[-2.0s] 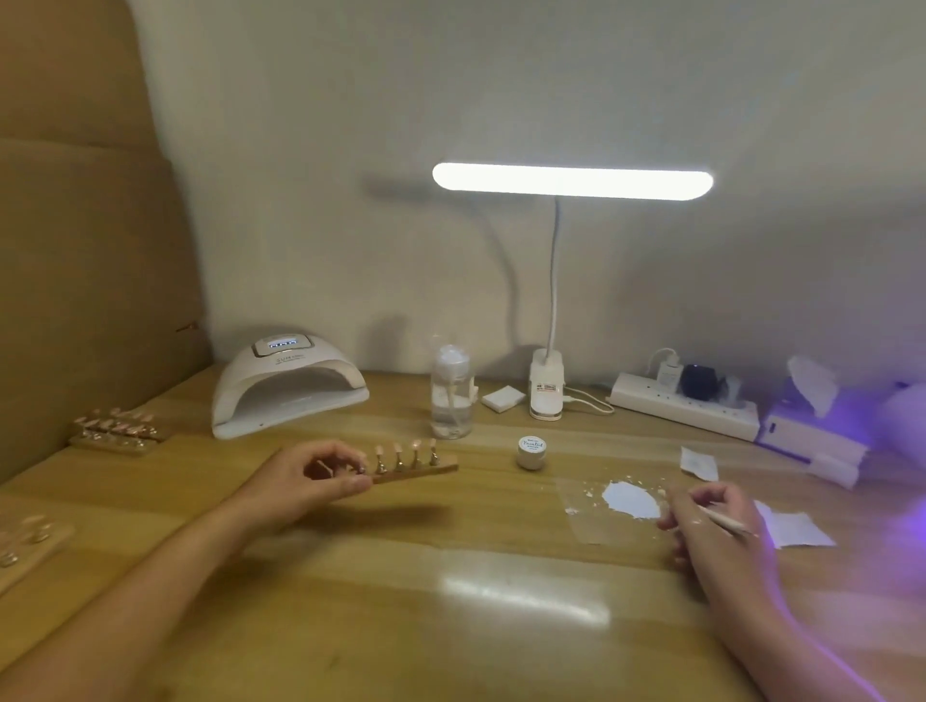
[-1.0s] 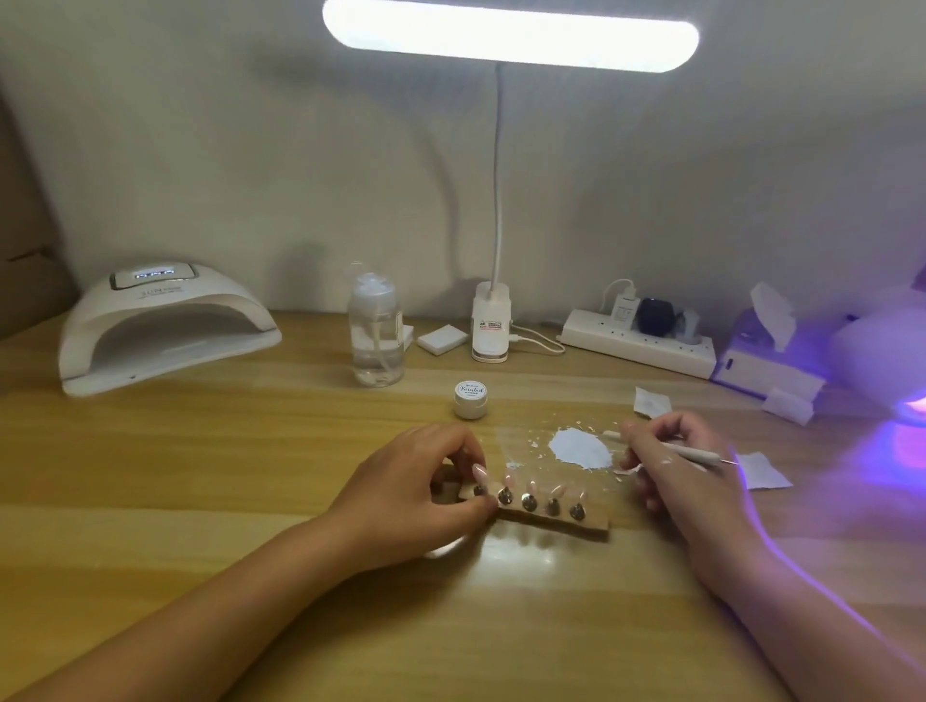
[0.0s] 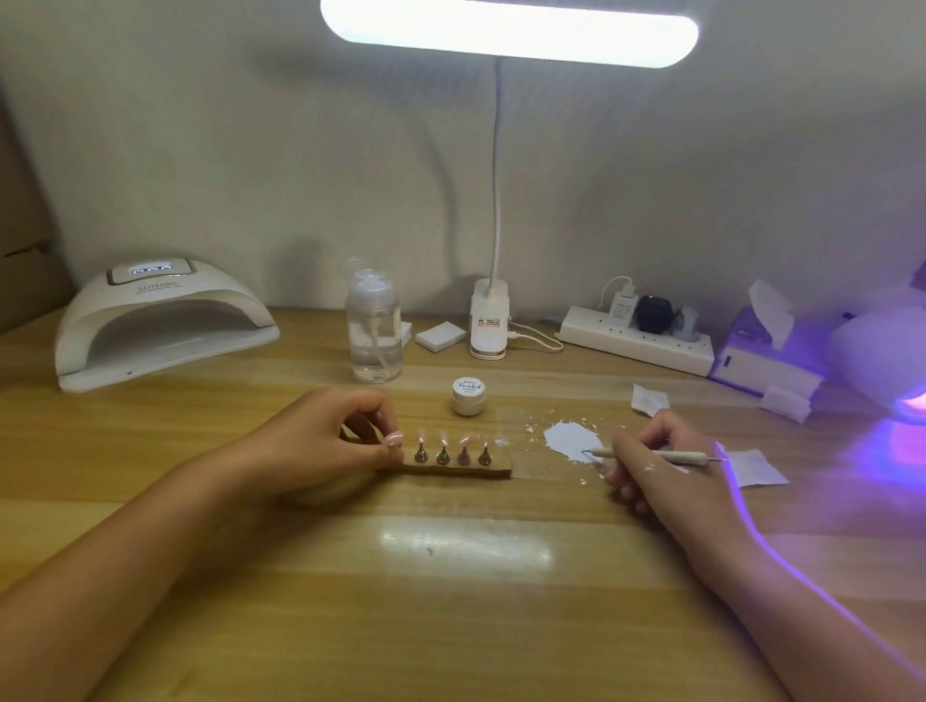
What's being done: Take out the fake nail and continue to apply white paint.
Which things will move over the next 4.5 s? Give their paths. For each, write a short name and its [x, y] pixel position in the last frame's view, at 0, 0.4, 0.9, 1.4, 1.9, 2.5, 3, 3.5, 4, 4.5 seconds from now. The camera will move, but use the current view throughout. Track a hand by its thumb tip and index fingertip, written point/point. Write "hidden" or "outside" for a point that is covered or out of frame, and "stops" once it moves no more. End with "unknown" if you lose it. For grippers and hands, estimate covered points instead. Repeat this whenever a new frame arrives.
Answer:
pink fake nail on metal holder: [394, 441] [402, 432] [564, 493] [552, 465] [557, 475] [547, 472] [552, 470] [553, 474] stops
left hand: [404, 455]/[398, 446] [413, 430]/[401, 431] [568, 497]/[567, 493] [545, 467]/[562, 467] [559, 471]/[560, 474] [550, 467]/[547, 469] [555, 471]/[556, 475] [552, 487]/[549, 483] [555, 483]/[553, 477] [549, 485]/[547, 483]
right hand: [611, 437]/[627, 456] [609, 441]/[624, 455] [615, 441]/[627, 453] [611, 438]/[625, 454] [613, 439]/[627, 454] [611, 442]/[620, 456] [622, 424]/[636, 442] [584, 415]/[600, 438] [586, 444]/[603, 459] [575, 455]/[599, 468]

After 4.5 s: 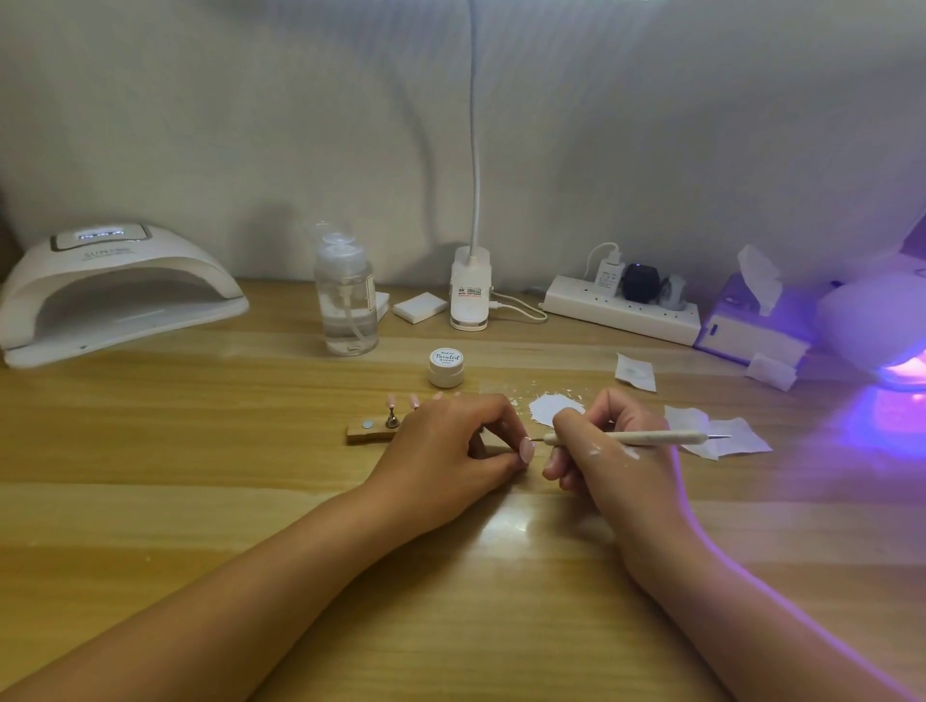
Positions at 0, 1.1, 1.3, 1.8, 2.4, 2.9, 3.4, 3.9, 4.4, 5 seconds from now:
white dotting pen: [632, 437] [630, 438] [669, 431] [630, 425] [641, 419] [625, 445] [624, 445] [648, 426] [648, 440] [626, 448]
right hand: [554, 425]/[579, 438] [558, 425]/[576, 438] [589, 366]/[616, 399] [590, 407]/[606, 424] [577, 373]/[591, 400] [564, 428]/[587, 443] [560, 429]/[586, 444] [599, 417]/[615, 428] [588, 425]/[607, 437] [558, 436]/[584, 456]

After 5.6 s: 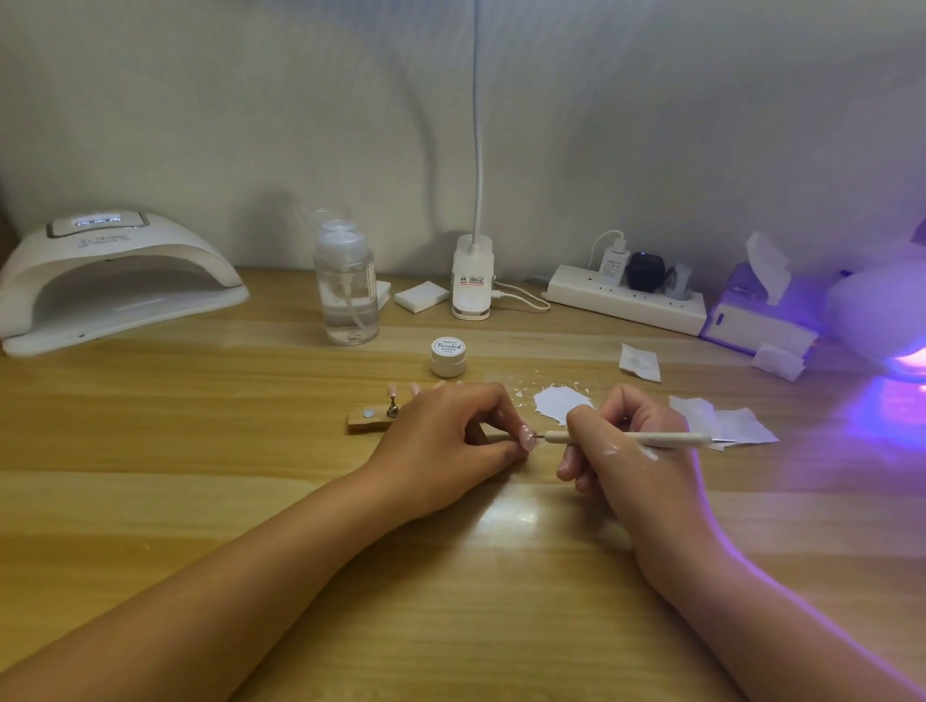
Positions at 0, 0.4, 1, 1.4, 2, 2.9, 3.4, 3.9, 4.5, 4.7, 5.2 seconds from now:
white dotting pen: [632, 437] [631, 438] [660, 434] [651, 418] [640, 439] [631, 440] stops
right hand: [569, 428]/[587, 444] [566, 427]/[588, 445] [591, 412]/[605, 426] [602, 409]/[618, 417] [570, 423]/[600, 450] [570, 426]/[594, 441] [564, 418]/[585, 435] [565, 416]/[586, 433] [570, 433]/[584, 453] stops

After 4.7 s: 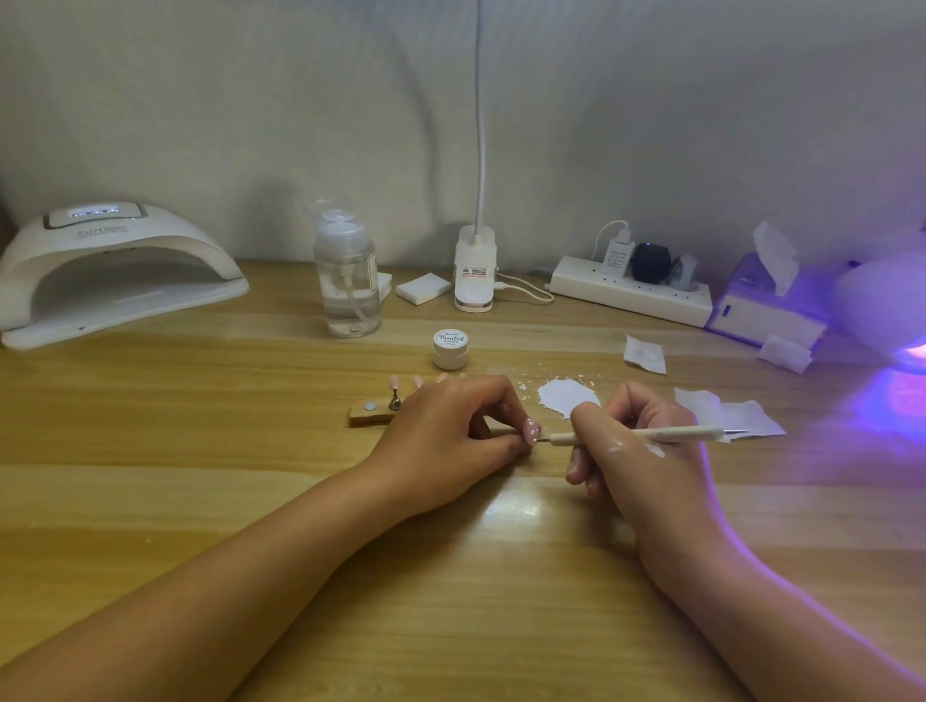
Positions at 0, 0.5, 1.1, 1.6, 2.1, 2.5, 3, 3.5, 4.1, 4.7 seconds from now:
white dotting pen: [641, 434] [638, 435] [678, 406] [678, 416] [637, 432] [642, 431] [643, 434] [640, 434] stops
pink fake nail on metal holder: [531, 431] [530, 432] [531, 432] [531, 431] [531, 431] [531, 432] [532, 432] [532, 432] [531, 433] [384, 324]
left hand: [531, 442]/[527, 436] [528, 442]/[527, 439] [537, 438]/[532, 438] [528, 439]/[529, 439] [527, 442]/[526, 437] [529, 441]/[526, 437] [531, 442]/[529, 436] [529, 442]/[528, 438] [527, 443]/[530, 439] [399, 343]/[391, 332]
right hand: [574, 427]/[587, 446] [573, 430]/[584, 447] [614, 388]/[636, 402] [608, 397]/[629, 417] [567, 418]/[594, 434] [577, 423]/[596, 434] [579, 430]/[592, 451] [577, 427]/[588, 446] [590, 374]/[612, 401] [586, 379]/[602, 404]

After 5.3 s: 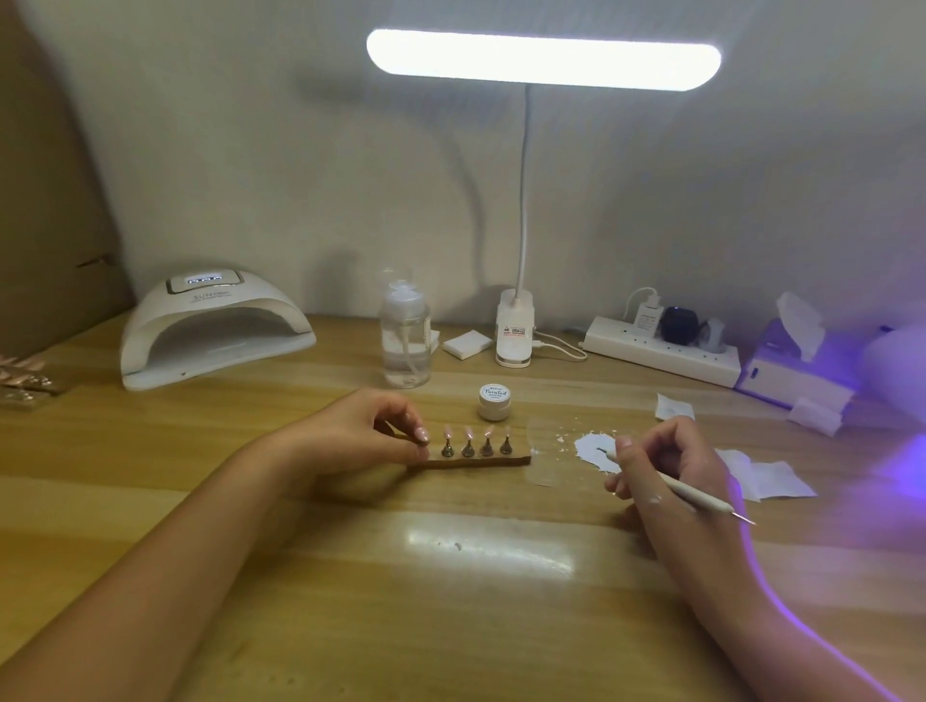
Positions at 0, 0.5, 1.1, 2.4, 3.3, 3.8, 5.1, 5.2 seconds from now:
white dotting pen: [677, 486] [722, 466] [696, 466] [691, 467] [675, 482] [667, 483] [683, 459] [679, 455]
pink fake nail on metal holder: [447, 441] [449, 439] [577, 487] stops
left hand: [432, 458]/[429, 444] [458, 442]/[453, 436] [575, 497]/[583, 496] [569, 484]/[576, 484] stops
right hand: [622, 434]/[634, 461] [662, 403]/[672, 432] [651, 453]/[670, 467] [649, 459]/[665, 468] [615, 463]/[644, 482] [607, 463]/[635, 481] [637, 447]/[655, 461] [636, 441]/[653, 457]

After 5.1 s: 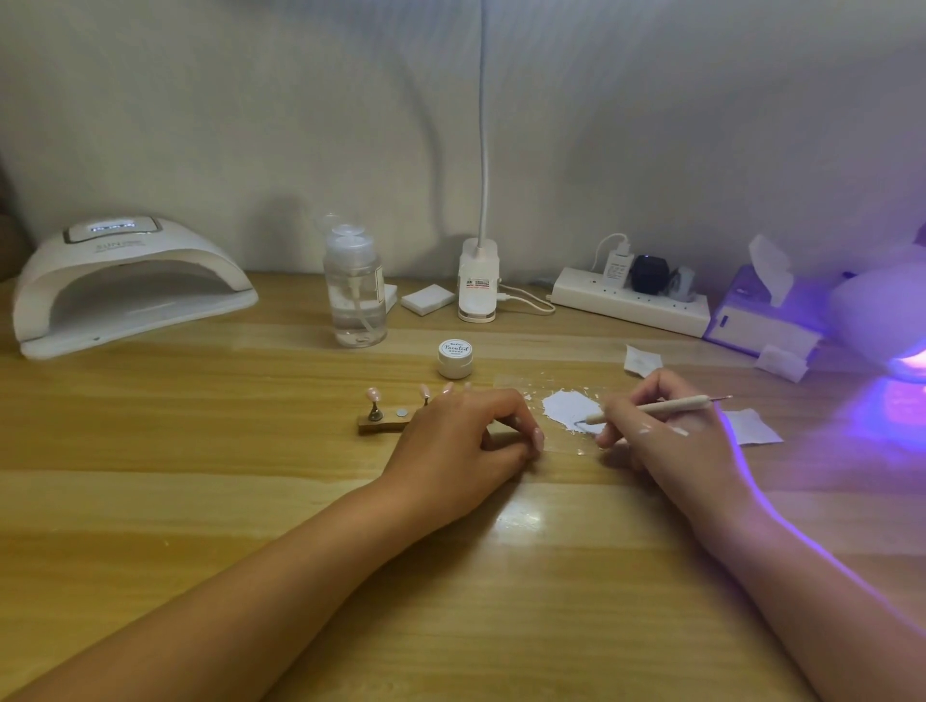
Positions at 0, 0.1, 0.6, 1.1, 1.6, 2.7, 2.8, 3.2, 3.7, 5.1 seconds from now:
white dotting pen: [653, 410] [649, 406] [655, 433] [635, 436] [634, 436] [636, 436] [638, 436] [636, 437] [641, 436] [650, 426]
right hand: [606, 400]/[623, 414] [604, 393]/[621, 410] [573, 391]/[592, 414] [564, 410]/[581, 436] [563, 408]/[579, 435] [564, 425]/[587, 441] [566, 423]/[587, 438] [563, 423]/[587, 441] [570, 422]/[592, 438] [574, 392]/[592, 412]

